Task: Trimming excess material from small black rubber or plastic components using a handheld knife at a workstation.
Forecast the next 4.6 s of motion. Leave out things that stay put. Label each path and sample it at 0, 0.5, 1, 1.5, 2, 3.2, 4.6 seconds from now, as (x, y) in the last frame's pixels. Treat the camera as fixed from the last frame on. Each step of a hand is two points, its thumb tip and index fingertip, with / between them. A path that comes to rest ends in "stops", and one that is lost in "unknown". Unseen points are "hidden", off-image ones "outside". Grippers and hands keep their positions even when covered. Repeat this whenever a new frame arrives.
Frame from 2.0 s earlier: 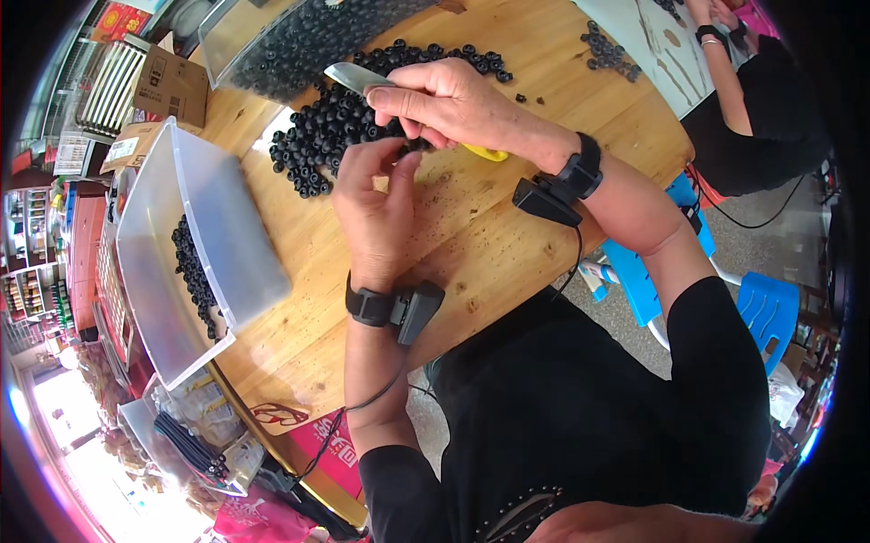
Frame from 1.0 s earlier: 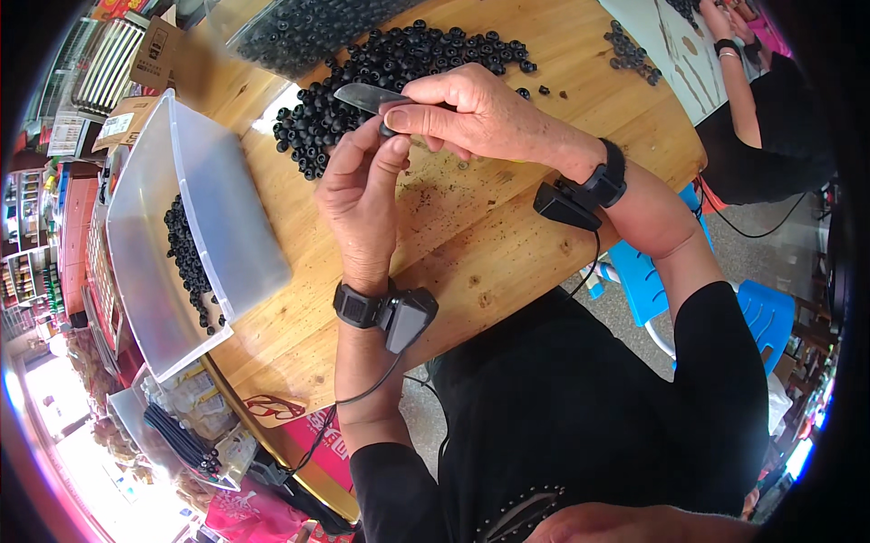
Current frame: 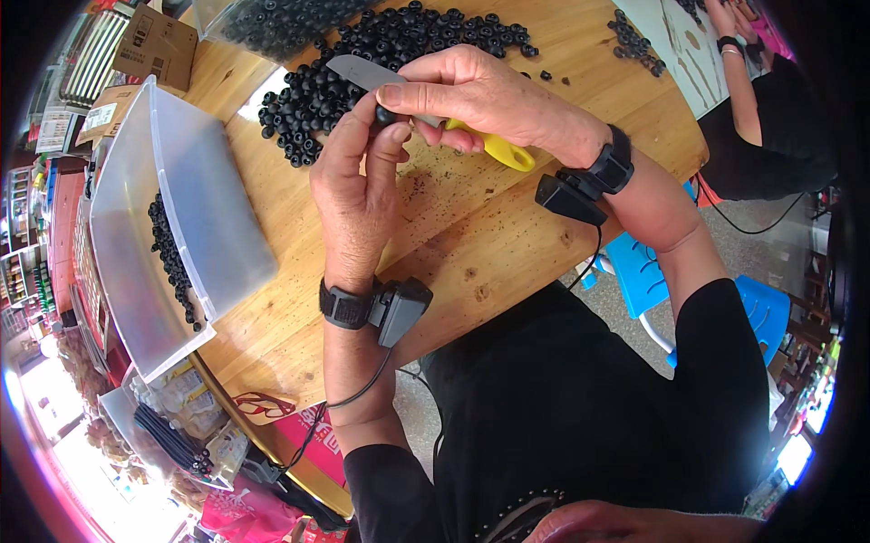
yellow-handled knife: (381, 79) (375, 76) (373, 105) (383, 58) (370, 72) (368, 97) (368, 89)
small black rubber component: (385, 115) (381, 119) (382, 133) (394, 125) (396, 122) (383, 125) (400, 130)
left hand: (397, 127)/(386, 94) (392, 128)/(385, 105) (397, 131)/(391, 126) (402, 134)/(397, 99) (411, 137)/(396, 98) (391, 133)/(383, 108) (397, 143)/(392, 110)
right hand: (383, 99)/(395, 130) (392, 106)/(398, 85) (391, 129)/(434, 112) (395, 82)/(425, 96) (396, 105)/(412, 101) (393, 122)/(379, 93) (386, 110)/(392, 113)

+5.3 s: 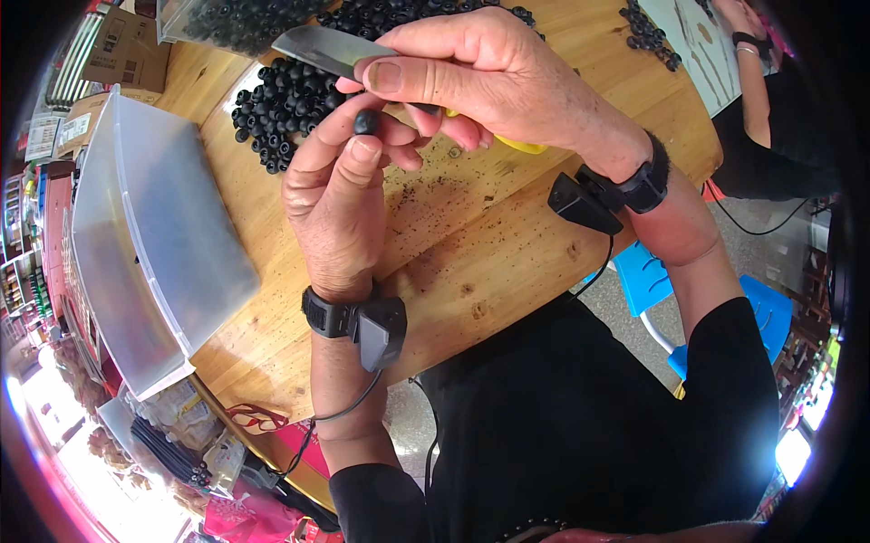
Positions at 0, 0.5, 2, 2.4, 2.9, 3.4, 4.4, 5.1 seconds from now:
yellow-handled knife: (348, 54) (353, 47) (532, 39) (600, 46) (609, 66) (596, 73) outside (344, 28)
small black rubber component: (366, 124) (361, 119) (364, 115) (300, 123) hidden hidden hidden hidden
left hand: (369, 144)/(370, 92) (359, 140)/(366, 89) (375, 128)/(358, 93) (311, 148)/(276, 108) (128, 283)/(115, 279) (378, 139)/(377, 126) (477, 106)/(477, 87) (291, 113)/(306, 88)
right hand: (378, 67)/(388, 114) (378, 57)/(404, 105) outside unknown

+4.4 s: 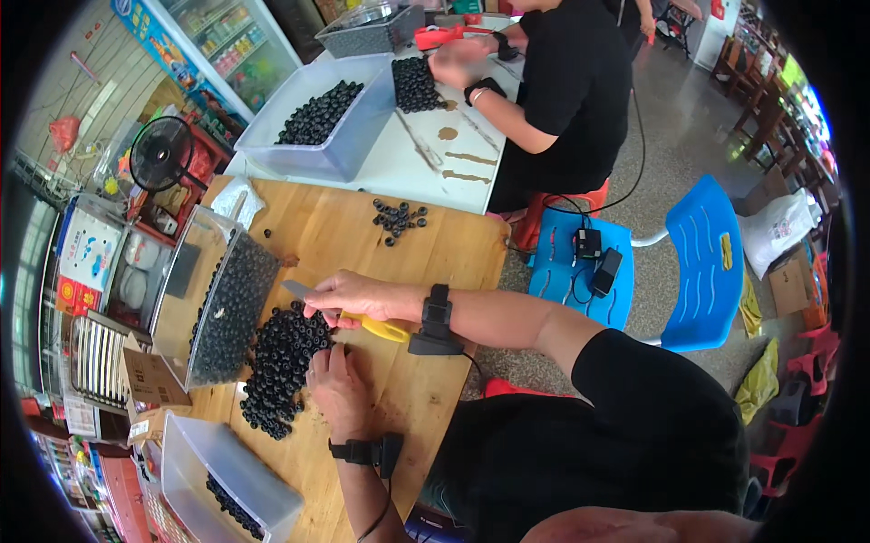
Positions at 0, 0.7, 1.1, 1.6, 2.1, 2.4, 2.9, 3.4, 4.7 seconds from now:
yellow-handled knife: (307, 295) (263, 360) (247, 374) (258, 371) (265, 393) (265, 394) (263, 395) (262, 397) (258, 400)
left hand: (347, 357)/(340, 347) (268, 409)/(269, 392) (263, 413)/(265, 394) (278, 412)/(270, 396) (274, 414)/(267, 396) (280, 410)/(268, 395) (276, 412)/(272, 393) (281, 413)/(272, 394) (281, 421)/(274, 393)
right hand: (303, 296)/(312, 318) (259, 366)/(270, 383) (254, 384)/(266, 397) (262, 380)/(268, 391) (279, 408)/(262, 400) (281, 405)/(260, 394) (280, 404)/(265, 400) (280, 406)/(261, 398) (268, 409)/(266, 407)

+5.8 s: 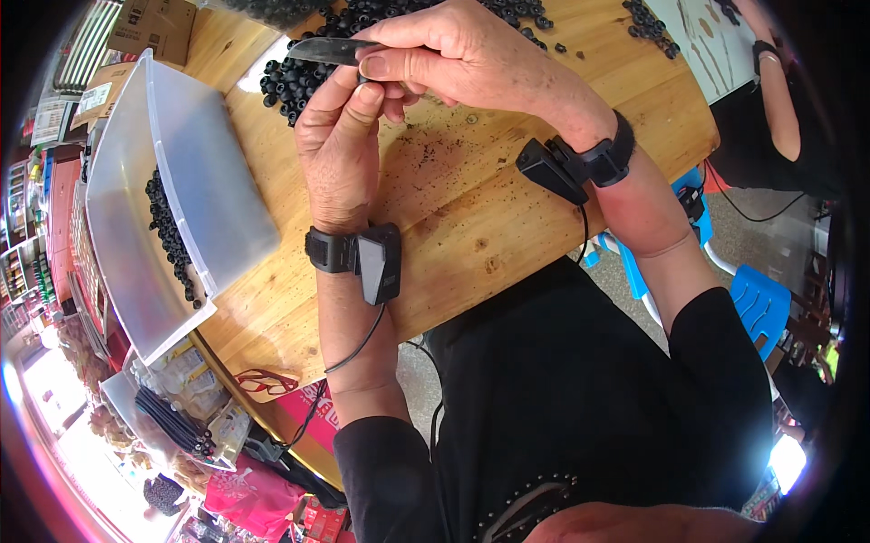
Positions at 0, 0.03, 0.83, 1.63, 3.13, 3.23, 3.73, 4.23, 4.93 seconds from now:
yellow-handled knife: (345, 52) (345, 54) (341, 62) (367, 7) (376, 7) (379, 6) (361, 45) (350, 52) (348, 38)
small black rubber component: hidden hidden hidden hidden hidden hidden (383, 79) (367, 84) (348, 85)
left hand: (369, 89)/(382, 53) (370, 90)/(383, 53) (368, 85)/(384, 67) (369, 100)/(376, 48) (386, 103)/(384, 87) (387, 99)/(384, 83) (386, 88)/(377, 65) (376, 95)/(367, 66) (352, 99)/(344, 61)
right hand: (364, 62)/(371, 76) (365, 61)/(372, 76) (362, 67)/(396, 65) (372, 16)/(375, 56) (379, 25)/(365, 34) (380, 24)/(367, 31) (364, 64)/(366, 79) (358, 72)/(341, 79) (355, 69)/(352, 78)

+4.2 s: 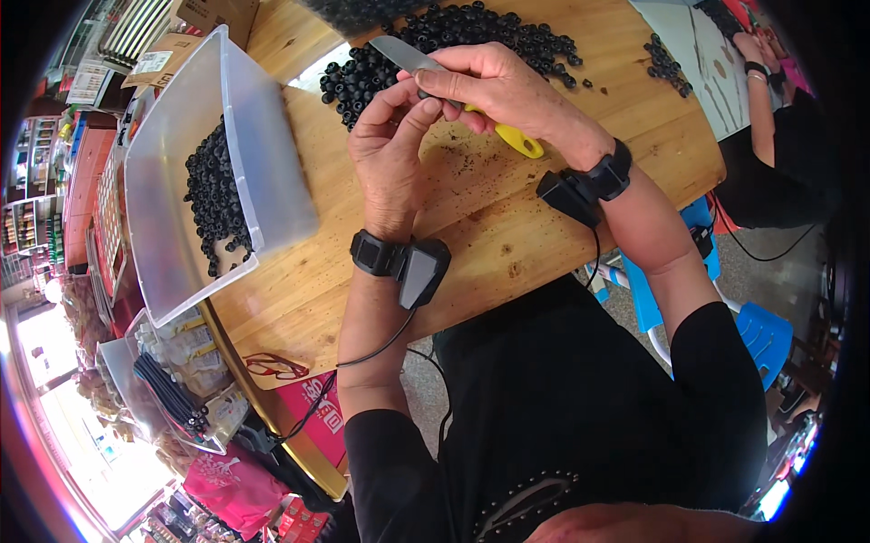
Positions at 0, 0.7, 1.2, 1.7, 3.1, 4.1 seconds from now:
yellow-handled knife: (415, 62) (418, 50) (406, 62) (404, 68) (400, 85) (402, 75)
left hand: (431, 104)/(426, 78) (412, 103)/(409, 69) (420, 106)/(412, 72) (429, 107)/(432, 80) (418, 113)/(428, 85) (423, 112)/(412, 86)
right hand: (421, 80)/(402, 85) (422, 76)/(414, 85) (420, 89)/(409, 76) (424, 91)/(411, 72) (426, 99)/(395, 78) (424, 92)/(396, 72)

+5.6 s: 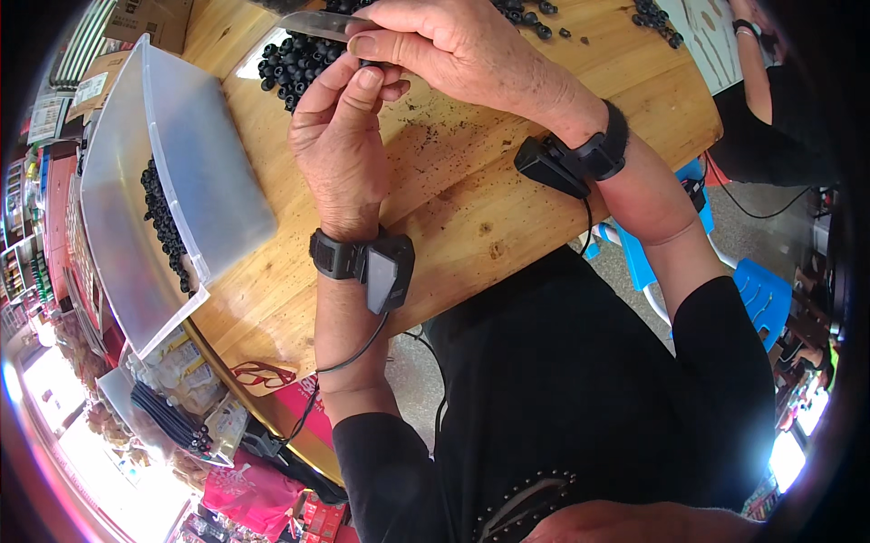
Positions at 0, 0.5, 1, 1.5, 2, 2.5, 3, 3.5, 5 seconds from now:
yellow-handled knife: (340, 27) (338, 46) (340, 7) (335, 50) (330, 58) (326, 30) (340, 4) outside (352, 17)
small black rubber component: (370, 64) (363, 65) (355, 66) (352, 68) (349, 71) (347, 73) (352, 70) (216, 106) hidden
left hand: (367, 76)/(363, 46) (355, 80)/(357, 56) (346, 83)/(358, 46) (366, 86)/(362, 61) (355, 85)/(348, 65) (342, 86)/(340, 56) (342, 94)/(348, 51) (226, 121)/(196, 101) (360, 91)/(357, 62)
right hand: (357, 43)/(364, 45) (348, 64)/(373, 60) (364, 17)/(347, 18) (360, 67)/(387, 58) (358, 72)/(381, 61) (347, 54)/(366, 54) (356, 29)/(376, 43) (361, 0)/(389, 36) (361, 41)/(359, 42)

